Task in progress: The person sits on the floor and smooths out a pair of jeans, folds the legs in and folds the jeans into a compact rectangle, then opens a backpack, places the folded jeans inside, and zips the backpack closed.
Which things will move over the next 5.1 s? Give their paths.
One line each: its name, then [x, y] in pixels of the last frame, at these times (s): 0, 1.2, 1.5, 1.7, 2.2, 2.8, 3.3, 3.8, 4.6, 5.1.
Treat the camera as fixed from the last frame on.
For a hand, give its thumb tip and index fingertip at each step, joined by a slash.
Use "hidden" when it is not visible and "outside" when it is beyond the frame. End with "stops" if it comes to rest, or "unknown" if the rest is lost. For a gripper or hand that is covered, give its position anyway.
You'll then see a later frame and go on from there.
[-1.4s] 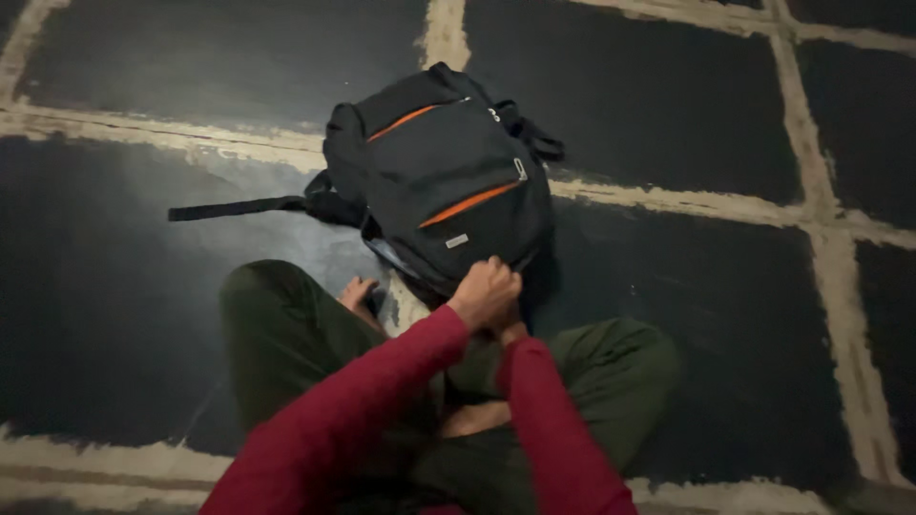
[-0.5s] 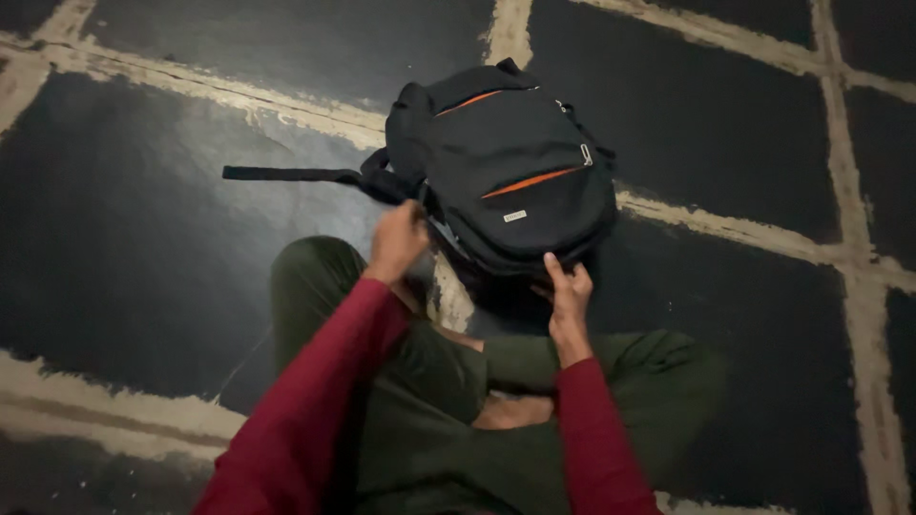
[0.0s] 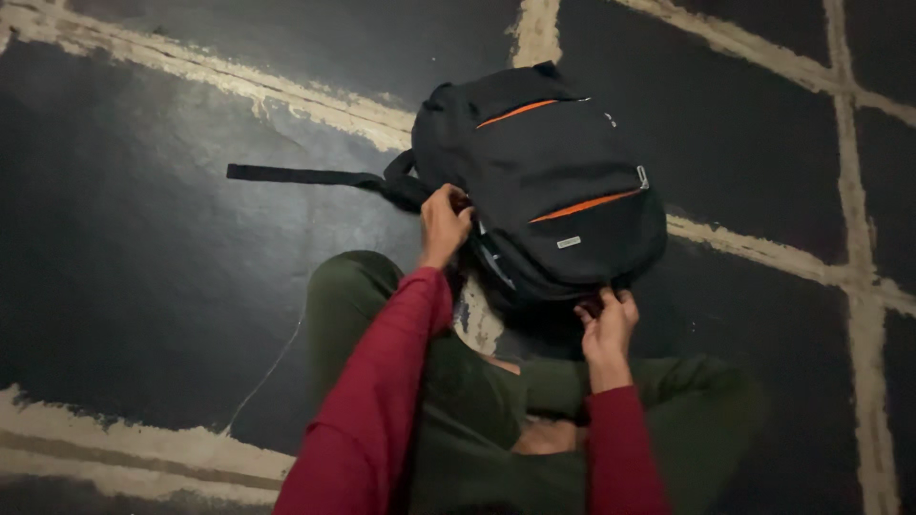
left hand: [469, 209]/[460, 195] [455, 198]/[444, 185] [453, 198]/[443, 175] [455, 201]/[447, 186] [451, 203]/[455, 181] [446, 203]/[444, 191] [478, 277]/[484, 254] [503, 285]/[494, 263] [492, 276]/[490, 268] [487, 271]/[490, 263]
right hand: [604, 285]/[608, 283] [486, 183]/[499, 137] [499, 176]/[505, 137] [499, 176]/[503, 138] [502, 176]/[502, 136] [499, 176]/[498, 140] [493, 176]/[493, 138] [496, 178]/[498, 139] [497, 205]/[505, 170] [559, 306]/[559, 302]

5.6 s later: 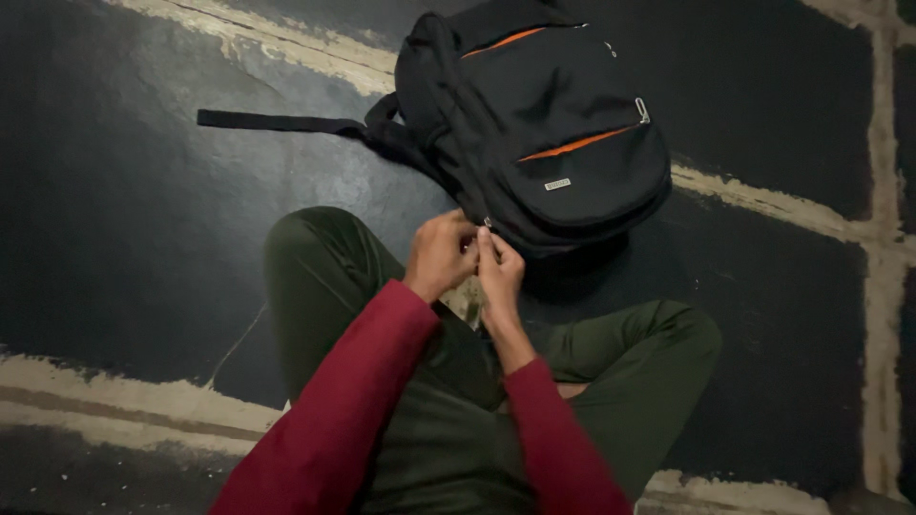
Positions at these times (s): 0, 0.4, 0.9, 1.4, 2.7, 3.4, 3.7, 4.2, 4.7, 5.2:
black backpack with orange zipper trim: [532, 126] [528, 121] [527, 120] [522, 120] [529, 134] [517, 143] [522, 148] [547, 154] [540, 167] [541, 174]
left hand: [480, 238]/[478, 231] [464, 241]/[472, 236] [481, 187]/[470, 206] [463, 201]/[463, 208] [462, 202]/[458, 209] [488, 228]/[485, 247] [491, 231]/[485, 250] [642, 215]/[660, 154] [619, 213]/[652, 170] [611, 219]/[655, 177]
right hand: [485, 232]/[476, 232] [491, 239]/[481, 237] [540, 222]/[550, 222] [555, 247]/[561, 246] [524, 261]/[528, 267] [522, 265]/[525, 268] [556, 270]/[560, 270] [625, 223]/[628, 224] [609, 220]/[608, 227] [610, 230]/[614, 233]

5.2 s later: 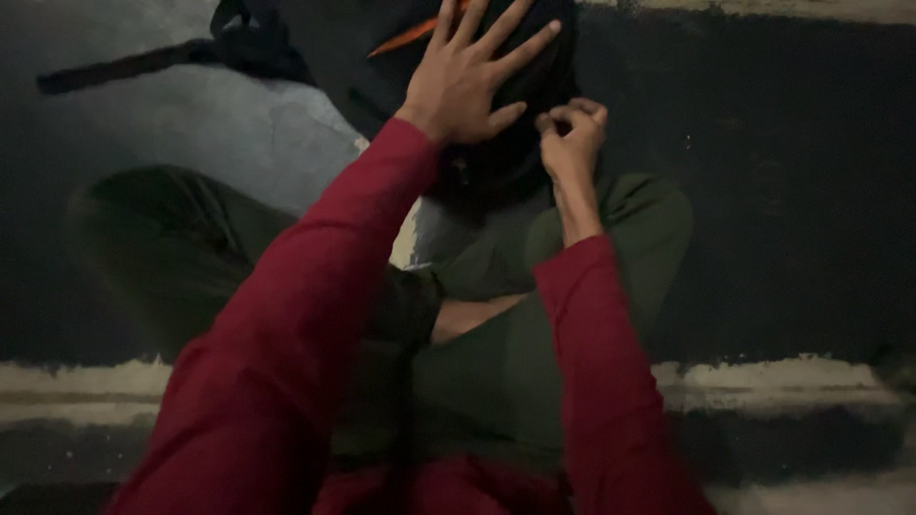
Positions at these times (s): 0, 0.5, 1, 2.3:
black backpack with orange zipper trim: [422, 60] [409, 51] outside [382, 61]
left hand: [523, 102]/[558, 24] [398, 141]/[320, 106] [314, 41]/outside [284, 86]/[278, 78]
right hand: [541, 115]/[549, 117] [547, 108]/[582, 90] [472, 119]/[478, 137] [286, 14]/[284, 13]

